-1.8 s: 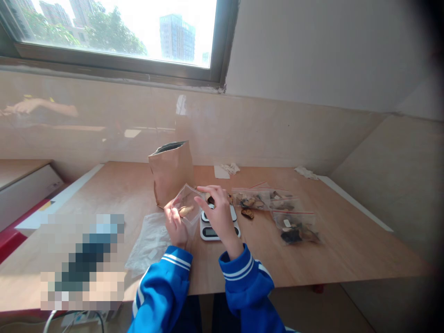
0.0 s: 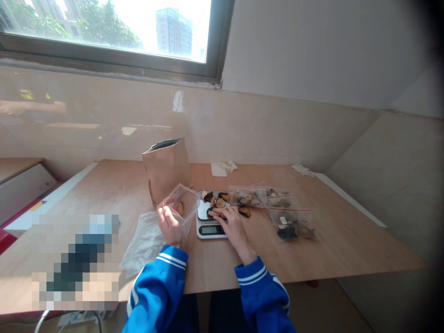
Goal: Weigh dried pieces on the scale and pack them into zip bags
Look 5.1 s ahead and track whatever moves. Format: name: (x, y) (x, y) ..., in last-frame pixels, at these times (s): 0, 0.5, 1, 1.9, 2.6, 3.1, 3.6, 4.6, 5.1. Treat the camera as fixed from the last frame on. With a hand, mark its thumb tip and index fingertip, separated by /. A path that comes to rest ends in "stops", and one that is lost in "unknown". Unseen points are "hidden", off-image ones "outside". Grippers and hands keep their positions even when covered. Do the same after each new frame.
dark-edged dried slice: (212, 213) (207, 183) (185, 214) hidden hidden hidden hidden hidden hidden
brown dried pieces: (208, 197) (208, 197) (208, 195) (208, 193) (183, 209) (183, 209) (183, 211) hidden hidden
round tan dried slice: (220, 203) (220, 203) (220, 203) (220, 203) (220, 203) (218, 202) hidden hidden (186, 210)
right hand: (216, 214)/(212, 210) (209, 190)/(210, 185) (205, 199)/(198, 190) (202, 193)/(201, 188) (189, 198)/(181, 191) (216, 201)/(212, 193) (220, 201)/(211, 193) (190, 208)/(176, 202) (195, 201)/(188, 190)

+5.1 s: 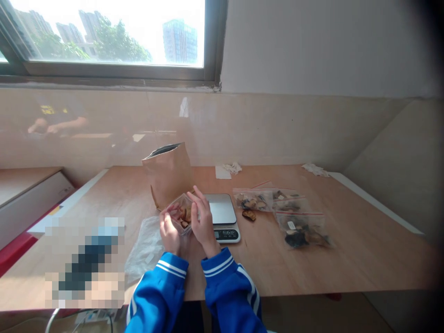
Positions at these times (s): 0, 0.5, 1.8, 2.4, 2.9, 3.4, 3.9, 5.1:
clear zip bag with red seal: (181, 215) (182, 217) (198, 237) (202, 242) (207, 248) stops
round tan dried slice: (185, 215) (183, 213) hidden (213, 244) (219, 248) (217, 246) stops
left hand: (169, 212)/(175, 208) (166, 225)/(172, 209) (167, 232)/(175, 217) (173, 231)/(174, 230) (183, 233)/(181, 233) (179, 236)/(180, 229) (179, 236)/(178, 236) (185, 241)/(181, 239)
right hand: (196, 206)/(188, 194) (182, 238)/(196, 210) (232, 224)/(219, 212) (233, 222)/(220, 219) (238, 225)/(223, 221) (230, 229)/(227, 228) (237, 229)/(227, 230) (231, 233)/(228, 232)

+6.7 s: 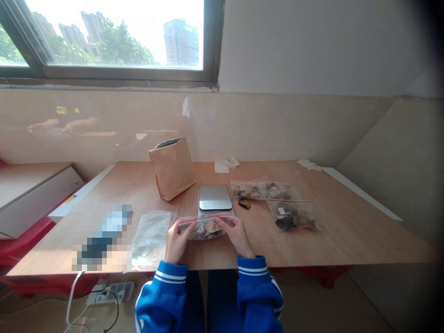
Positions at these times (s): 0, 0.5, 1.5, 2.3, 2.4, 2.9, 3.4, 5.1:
clear zip bag with red seal: (206, 228) (207, 228) (209, 230) (206, 228) (206, 227) (208, 229) (230, 230) (260, 200)
dark curled dried piece: (244, 203) (244, 203) (244, 203) (244, 203) (244, 203) (244, 203) (244, 203) (248, 162)
left hand: (196, 223)/(195, 220) (198, 223)/(200, 221) (204, 225)/(205, 223) (203, 220)/(200, 219) (203, 218)/(201, 218) (190, 213)/(198, 225) (199, 216)/(216, 224) (172, 192)/(165, 186)
right hand: (217, 219)/(214, 217) (219, 219)/(217, 215) (215, 222)/(214, 221) (205, 218)/(205, 218) (206, 216)/(206, 216) (232, 206)/(212, 220) (261, 200)/(248, 213) (236, 183)/(229, 180)

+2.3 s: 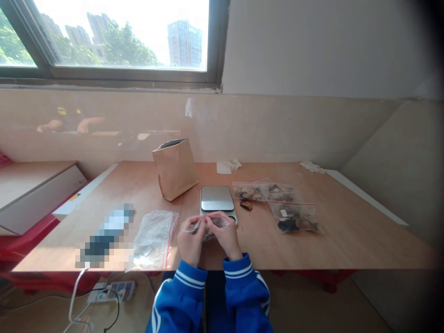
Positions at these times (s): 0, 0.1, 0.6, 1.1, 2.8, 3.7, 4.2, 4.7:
clear zip bag with red seal: (207, 228) (207, 228) (210, 230) (232, 231) (263, 201) stops
brown kraft paper pouch: (175, 169) (175, 169) (175, 169) (175, 169) (174, 169) (175, 169) (178, 173) (181, 177)
dark curled dried piece: (246, 204) (246, 204) (246, 204) (246, 204) (250, 163) (174, 206) (172, 207) (215, 198)
left hand: (205, 220)/(202, 219) (205, 219)/(203, 219) (192, 213)/(200, 226) (201, 216)/(218, 225) (174, 192)/(167, 185) (173, 193)/(167, 188) (173, 194)/(166, 183) (173, 195)/(168, 186)
right hand: (207, 219)/(207, 218) (208, 216)/(207, 216) (234, 207)/(214, 220) (263, 202)/(250, 214) (239, 184)/(232, 181) (237, 196)/(234, 190) (179, 205)/(176, 204) (218, 198)/(214, 191)

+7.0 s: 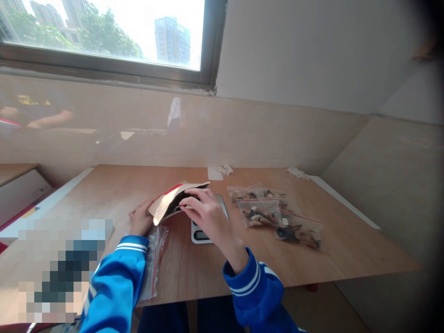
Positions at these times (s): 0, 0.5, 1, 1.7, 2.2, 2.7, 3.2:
brown kraft paper pouch: (173, 201) (166, 183) stops
pale dried slice: hidden hidden (243, 217) (206, 217) stops
small dark brown dried piece: hidden hidden hidden hidden (236, 224) (241, 223) (220, 215)
right hand: (185, 206)/(180, 206) (222, 207)/(221, 208) (236, 213)/(241, 209) (215, 215)/(218, 207) (244, 223)/(240, 221) (242, 230)/(237, 223) (224, 218)/(219, 215)

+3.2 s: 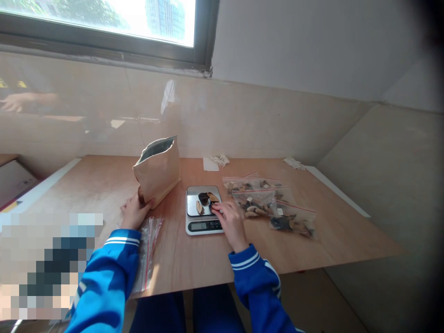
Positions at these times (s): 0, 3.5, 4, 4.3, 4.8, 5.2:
brown kraft paper pouch: (157, 172) (167, 184) (157, 173) stops
long dark and tan dried piece: hidden (206, 177) (197, 189) (193, 190) (194, 197) (194, 197)
right hand: (219, 211)/(213, 208) (211, 179)/(200, 175) (197, 188)/(194, 187) (194, 190)/(194, 188) (205, 177)/(206, 174) (213, 182)/(213, 185)

